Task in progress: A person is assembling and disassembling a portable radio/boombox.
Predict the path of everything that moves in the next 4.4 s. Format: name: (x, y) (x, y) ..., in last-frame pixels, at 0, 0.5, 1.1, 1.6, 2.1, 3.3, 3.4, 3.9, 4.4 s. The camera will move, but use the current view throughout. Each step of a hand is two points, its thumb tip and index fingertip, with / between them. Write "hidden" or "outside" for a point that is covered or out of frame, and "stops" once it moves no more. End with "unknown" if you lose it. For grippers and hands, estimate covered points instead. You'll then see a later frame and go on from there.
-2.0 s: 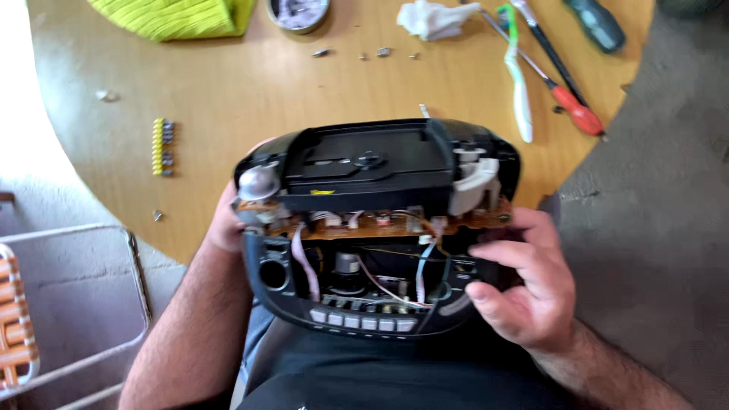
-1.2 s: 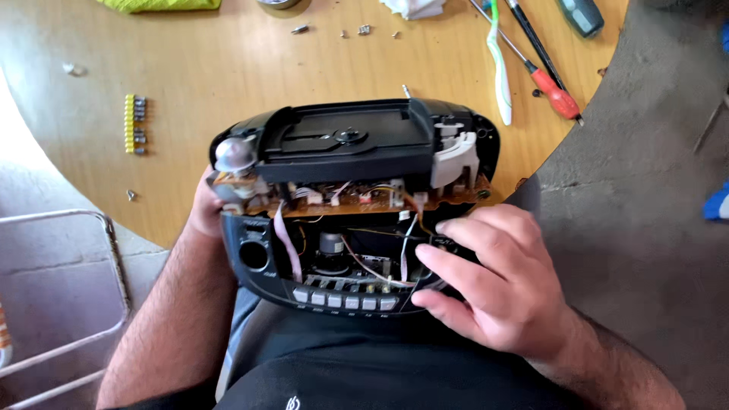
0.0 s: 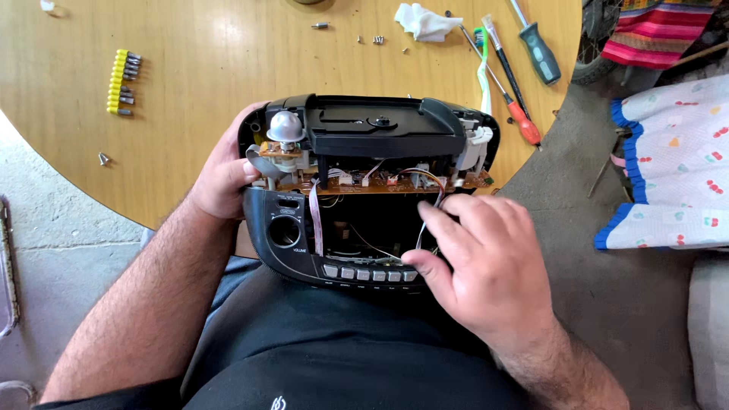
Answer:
black portable boombox: (367, 191) (357, 192) (359, 197) (377, 195) (379, 197) (350, 196) (345, 194) stops
dark wire with white connector: (464, 195) (497, 187) (450, 268) (462, 249) (467, 246) (484, 264) (483, 261) (475, 253) (463, 247)
left hand: (259, 168)/(286, 110) (256, 174)/(282, 98) (358, 139)/(391, 86) (283, 153)/(323, 109) (262, 167)/(304, 123) (266, 197)/(284, 110) (267, 197)/(284, 110) (254, 177)/(286, 102) (224, 188)/(270, 92)
right hand: (408, 257)/(425, 206) (480, 199)/(485, 194) (443, 265)/(462, 274) (446, 255)/(452, 250) (437, 237)/(469, 257) (450, 249)/(483, 265) (449, 244)/(482, 262) (445, 242)/(474, 255) (435, 239)/(463, 248)

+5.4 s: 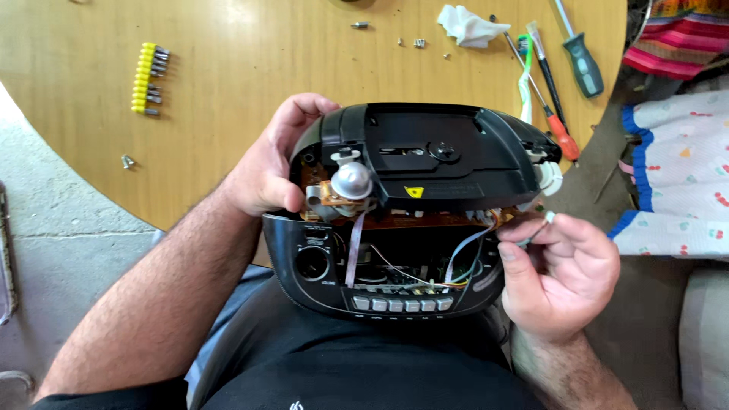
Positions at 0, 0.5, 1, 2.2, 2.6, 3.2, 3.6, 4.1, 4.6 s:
black portable boombox: (408, 212) (404, 210) (403, 210) (402, 213) (390, 198) (383, 202) (389, 208) stops
dark wire with white connector: (533, 235) (501, 232) (492, 255) (518, 301) (520, 284) (489, 281) (510, 243) hidden hidden
left hand: (293, 207)/(333, 113) (293, 199)/(335, 109) (288, 205)/(331, 108) (314, 231)/(314, 132) (302, 256)/(291, 135) (301, 256)/(292, 135) (298, 233)/(294, 132) (293, 212)/(293, 123) (300, 215)/(292, 126)
right hand: (507, 242)/(560, 217) (498, 239)/(555, 230) (506, 261)/(534, 259) (552, 345)/(561, 345) (546, 325)/(534, 316) (541, 295)/(536, 294) (543, 266)/(556, 235) (379, 325)/(385, 293) (407, 296)/(406, 269)

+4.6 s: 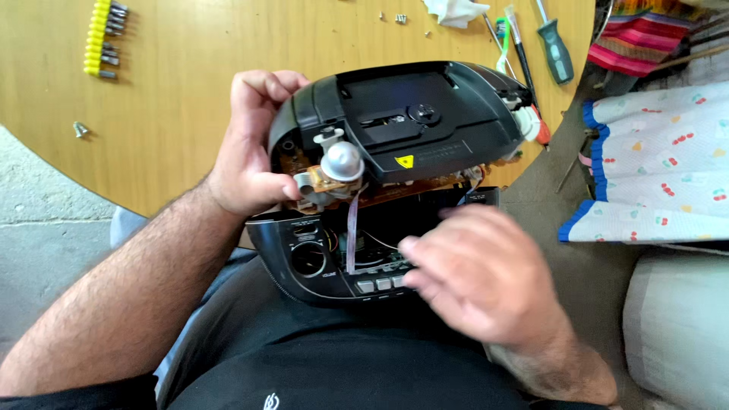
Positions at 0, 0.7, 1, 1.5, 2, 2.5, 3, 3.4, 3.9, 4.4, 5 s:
black portable boombox: (387, 184) (394, 188) (389, 188) (387, 191) (385, 193) (392, 194) (395, 192) (397, 195) (398, 193) (419, 187) (404, 190)
left hand: (291, 191)/(281, 94) (294, 189)/(294, 102) (297, 182)/(306, 91) (297, 187)/(315, 89) (305, 195)/(319, 86) (301, 195)/(319, 90) (294, 196)/(318, 90) (288, 181)/(321, 93) (300, 206)/(313, 99) (295, 213)/(300, 84) (296, 212)/(307, 96)
right hand: (406, 278)/(407, 249) (460, 148)/(483, 183) (453, 159)/(474, 175) (463, 155)/(473, 171) (454, 165)/(460, 174) (456, 162)/(453, 182) (448, 163)/(447, 180) (450, 166)/(457, 180) (445, 160)/(468, 184) (409, 303)/(404, 272) (383, 333)/(401, 290)

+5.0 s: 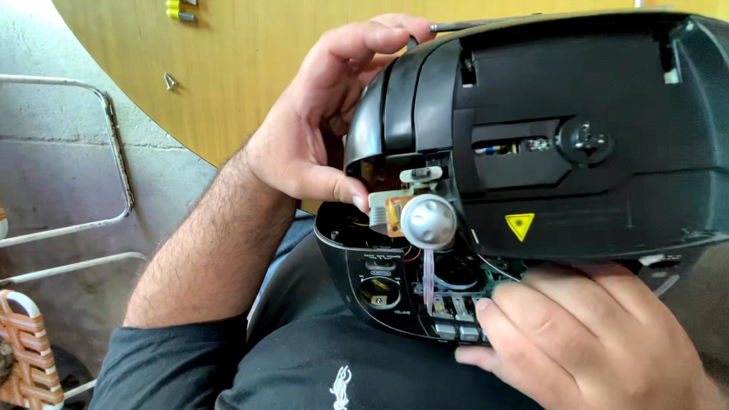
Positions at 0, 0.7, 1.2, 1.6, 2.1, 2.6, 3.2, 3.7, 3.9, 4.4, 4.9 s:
black portable boombox: (524, 188) (524, 193) (516, 188) (517, 189) (521, 174) (525, 177) (514, 186) (497, 167) (498, 164) (497, 163) (488, 160)
orange wire with white connector: hidden hidden hidden hidden hidden hidden hidden (463, 207) (467, 232) (451, 236) (420, 237)
left hand: (365, 202)/(396, 38) (371, 181)/(410, 17) (369, 174)/(413, 14) (378, 177)/(432, 12) (381, 158)/outside (389, 162)/(428, 3) (394, 165)/(427, 12) (404, 155)/(424, 10) (405, 157)/(426, 9) (421, 148)/(435, 5) (417, 147)/(431, 7)
right hand: (456, 350)/(490, 313) (400, 332)/(433, 193) (399, 319)/(426, 208) (382, 323)/(408, 258) (373, 329)/(422, 239) (394, 295)/(399, 215) (418, 259)/(398, 176) (457, 226)/(459, 183) (473, 205)/(483, 161) (481, 234)/(486, 231) (449, 265)/(448, 270)

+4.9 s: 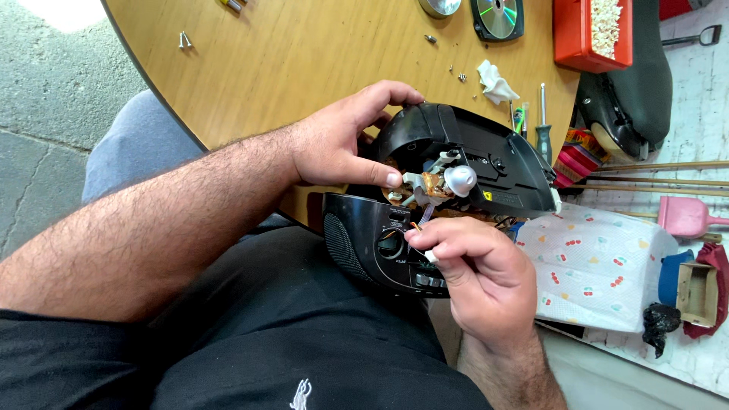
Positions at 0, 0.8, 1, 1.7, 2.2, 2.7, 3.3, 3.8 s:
black portable boombox: (439, 199) (437, 199) (428, 199) (424, 194) (424, 194) (434, 191) stops
orange wire with white connector: (419, 233) (415, 220) (414, 198) (399, 188) (421, 206) (425, 199) (421, 200) (422, 205)
left hand: (398, 182)/(418, 105) (399, 182)/(418, 105) (399, 185)/(422, 106) (410, 176)/(428, 98) (406, 170)/(425, 96) (403, 165)/(419, 93) stops
right hand: (442, 250)/(436, 256) (437, 223)/(430, 222) (453, 186)/(424, 192) (418, 173)/(417, 175) (444, 198)/(451, 204) (439, 197)/(436, 199) (428, 199)/(436, 205) (436, 202)/(431, 204)

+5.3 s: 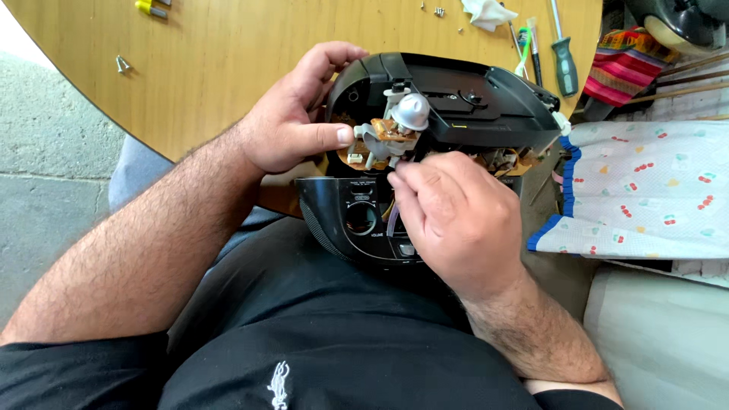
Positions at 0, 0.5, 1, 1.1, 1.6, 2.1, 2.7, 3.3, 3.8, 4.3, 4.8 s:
black portable boombox: (427, 157) (425, 161) (416, 161) (416, 162) (415, 161) (418, 162) (415, 168) (417, 172) (419, 174) (419, 171) (443, 171)
orange wire with white connector: (393, 165) (396, 172) (402, 180) (407, 174) (403, 169) (402, 170) (394, 178) (382, 185) (372, 183) hidden hidden
left hand: (351, 136)/(365, 60) (355, 140)/(364, 64) (365, 142)/(364, 69) (364, 144)/(364, 70) (364, 142)/(366, 67) (367, 147)/(363, 69) (373, 165)/(354, 81) (366, 158)/(364, 169) (364, 171)/(354, 166) (364, 164)/(364, 155) (388, 161)/(373, 162)
right hand: (396, 167)/(404, 171) (405, 173)/(396, 170) (420, 179)/(413, 183) (420, 172)/(419, 177) (411, 165)/(415, 185) (408, 168)/(415, 186) (402, 176)/(410, 193) (403, 176)/(407, 198) (385, 175)/(430, 143) (387, 174)/(414, 119) (393, 160)/(395, 150)

